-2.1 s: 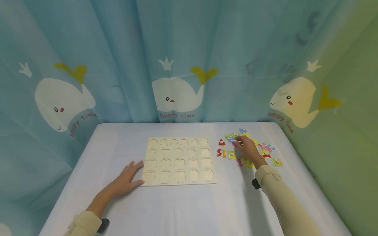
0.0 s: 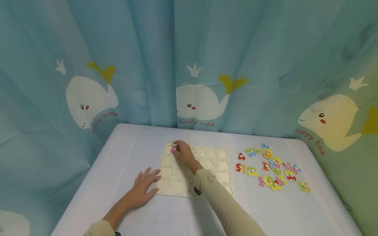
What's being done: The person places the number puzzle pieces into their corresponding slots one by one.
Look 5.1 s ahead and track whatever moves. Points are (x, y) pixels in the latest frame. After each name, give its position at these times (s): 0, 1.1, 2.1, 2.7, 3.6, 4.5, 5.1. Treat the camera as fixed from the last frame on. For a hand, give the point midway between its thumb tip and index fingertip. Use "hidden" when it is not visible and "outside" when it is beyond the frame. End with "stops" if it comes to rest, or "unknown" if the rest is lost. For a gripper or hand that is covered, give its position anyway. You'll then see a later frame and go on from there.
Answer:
orange number 1 piece: (266, 166) (266, 166) (266, 166) (264, 164) (206, 152) (180, 151) (179, 150)
right hand: (174, 147) (200, 141) unknown

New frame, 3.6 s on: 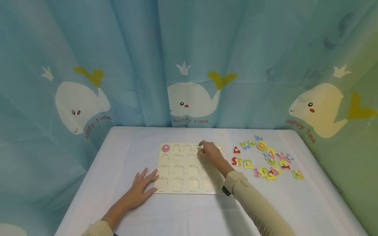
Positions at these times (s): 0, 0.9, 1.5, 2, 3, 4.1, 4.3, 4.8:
orange number 1 piece: (201, 148) (176, 149) stops
right hand: (199, 149) (175, 147) (173, 146) (173, 146) (236, 144) (271, 153) (271, 148) (264, 138)

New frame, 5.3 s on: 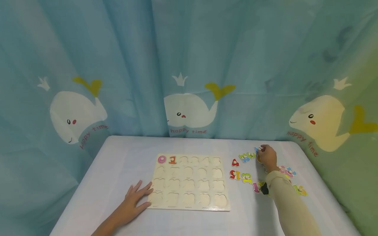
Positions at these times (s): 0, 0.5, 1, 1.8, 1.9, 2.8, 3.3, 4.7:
blue number 2 piece: (258, 150) (258, 149) (256, 148) (213, 156) (208, 159) (183, 159) stops
right hand: (261, 150) (262, 148) (260, 143) (214, 151) (208, 154) (184, 156) (183, 156) (255, 158)

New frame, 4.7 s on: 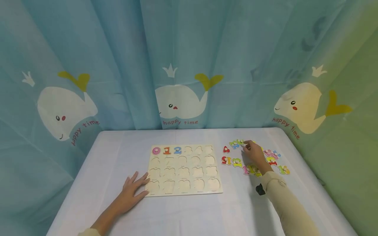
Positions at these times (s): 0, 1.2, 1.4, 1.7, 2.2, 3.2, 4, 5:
green number 3 piece: (240, 142) (241, 142) (240, 141) (237, 139) (213, 143) (189, 149) stops
right hand: (244, 145) (243, 139) (243, 140) (239, 136) (214, 140) (189, 147) (187, 148) (218, 143)

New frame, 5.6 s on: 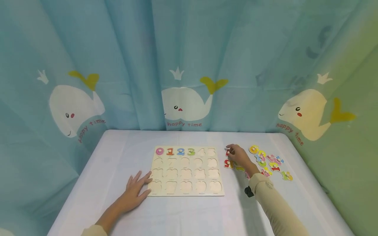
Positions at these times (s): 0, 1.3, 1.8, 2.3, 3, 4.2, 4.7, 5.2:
red number 4 piece: (228, 153) (203, 152) stops
right hand: (227, 151) (202, 150) (200, 150) (201, 149) (219, 146) (244, 149) (264, 151) (258, 147)

